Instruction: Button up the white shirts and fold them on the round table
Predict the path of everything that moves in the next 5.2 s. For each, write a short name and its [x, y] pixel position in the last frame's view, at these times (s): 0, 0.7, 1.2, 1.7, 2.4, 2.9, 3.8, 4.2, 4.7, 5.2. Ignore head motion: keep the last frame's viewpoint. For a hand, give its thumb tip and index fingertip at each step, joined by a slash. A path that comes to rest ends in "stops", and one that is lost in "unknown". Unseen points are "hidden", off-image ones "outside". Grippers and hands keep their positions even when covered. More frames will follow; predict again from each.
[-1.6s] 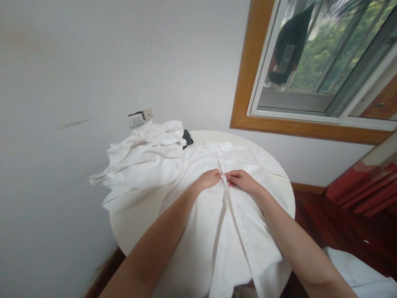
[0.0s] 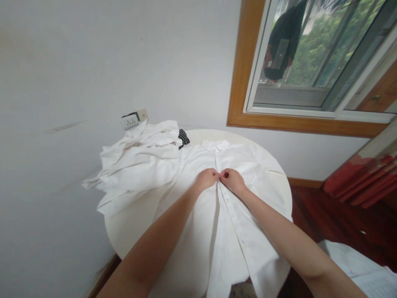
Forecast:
white button-up shirt: [217, 195] [217, 196] [217, 196] [218, 196] [218, 196] [218, 196] [218, 191] [217, 181] [218, 179] [216, 176]
left hand: [217, 174]/[218, 179] [216, 172]/[217, 176] [216, 171]/[217, 176] [214, 173]/[217, 174] [215, 173]/[217, 165] [216, 173]/[219, 166] [211, 168]/[212, 162] [209, 162]/[211, 159] [212, 177]/[212, 168] [210, 169]/[210, 162]
right hand: [221, 177]/[221, 178] [220, 173]/[221, 179] [221, 175]/[220, 179] [220, 177]/[219, 181] [219, 171]/[221, 178] [221, 170]/[220, 177] [224, 169]/[227, 161] unknown

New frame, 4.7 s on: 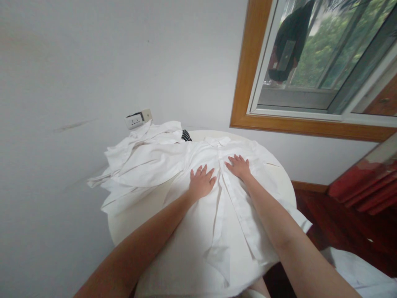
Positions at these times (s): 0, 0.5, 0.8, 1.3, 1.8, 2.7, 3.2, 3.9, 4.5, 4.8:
left hand: [215, 178]/[214, 170] [213, 171]/[213, 163] [213, 168]/[214, 164] [214, 172]/[217, 171] [216, 172]/[219, 171] [221, 174]/[223, 174] [225, 176]/[224, 174] [222, 174]/[221, 176] [222, 171]/[222, 175] [221, 171]/[222, 175]
right hand: [226, 163]/[229, 158] [231, 174]/[227, 168] [228, 171]/[226, 165] [228, 170]/[226, 167] [227, 175]/[226, 176] [230, 177]/[230, 178] [229, 176]/[230, 177] [227, 174]/[226, 176] stops

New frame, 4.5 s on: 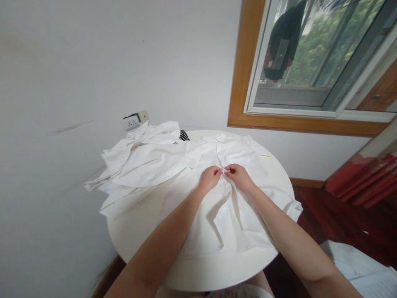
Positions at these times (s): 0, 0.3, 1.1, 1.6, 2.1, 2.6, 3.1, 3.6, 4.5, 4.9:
white button-up shirt: [223, 176] [223, 176] [221, 176] [221, 176] [221, 177] [221, 177] [222, 177] [220, 174] [217, 167] [218, 168]
left hand: [221, 170]/[221, 174] [220, 169]/[221, 173] [220, 169]/[220, 176] [217, 169]/[219, 173] [218, 170]/[220, 175] [220, 170]/[219, 174] [221, 172]/[221, 176] [212, 171]/[210, 170] [212, 177]/[212, 168] [210, 176]/[214, 169]
right hand: [227, 173]/[224, 172] [225, 172]/[224, 173] [223, 175]/[223, 174] [221, 174]/[222, 173] [221, 170]/[221, 174] [223, 168]/[224, 175] [222, 167]/[226, 177] [229, 174]/[227, 172] [228, 168]/[225, 164] [226, 179]/[227, 175]

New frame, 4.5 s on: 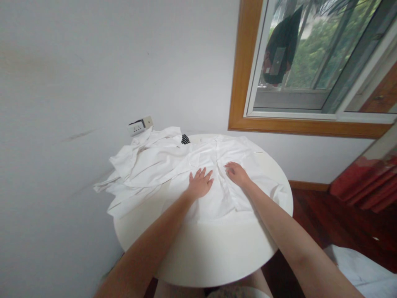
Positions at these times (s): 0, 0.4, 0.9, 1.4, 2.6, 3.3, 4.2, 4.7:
left hand: [212, 180]/[212, 171] [210, 178]/[214, 172] [221, 180]/[221, 184] [222, 184]/[220, 186] [222, 184]/[222, 187] [221, 185]/[221, 186] [221, 178]/[219, 187] [218, 178]/[217, 184]
right hand: [228, 171]/[225, 166] [226, 181]/[226, 178] [227, 185]/[227, 186] [224, 183]/[225, 187] [226, 185]/[224, 184] [223, 188]/[224, 189] [223, 182]/[221, 186] [221, 179]/[222, 183]

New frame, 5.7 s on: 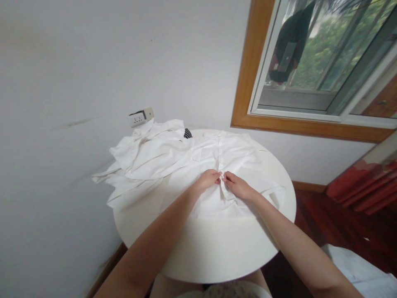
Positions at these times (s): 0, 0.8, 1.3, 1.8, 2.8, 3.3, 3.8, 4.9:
white button-up shirt: [221, 167] [221, 167] [221, 168] [220, 169] [226, 171] [228, 175] [230, 175] [232, 184]
left hand: [223, 173]/[220, 180] [223, 174]/[221, 180] [226, 181]/[220, 182] [213, 171]/[214, 169] [208, 178]/[210, 170] [215, 198]/[216, 185] unknown
right hand: [223, 179]/[225, 183] [225, 175]/[224, 181] [225, 176]/[226, 185] [244, 168]/[243, 167] [270, 180]/[265, 174] [247, 200]/[244, 186] [246, 214]/[237, 211] [250, 202]/[246, 187]

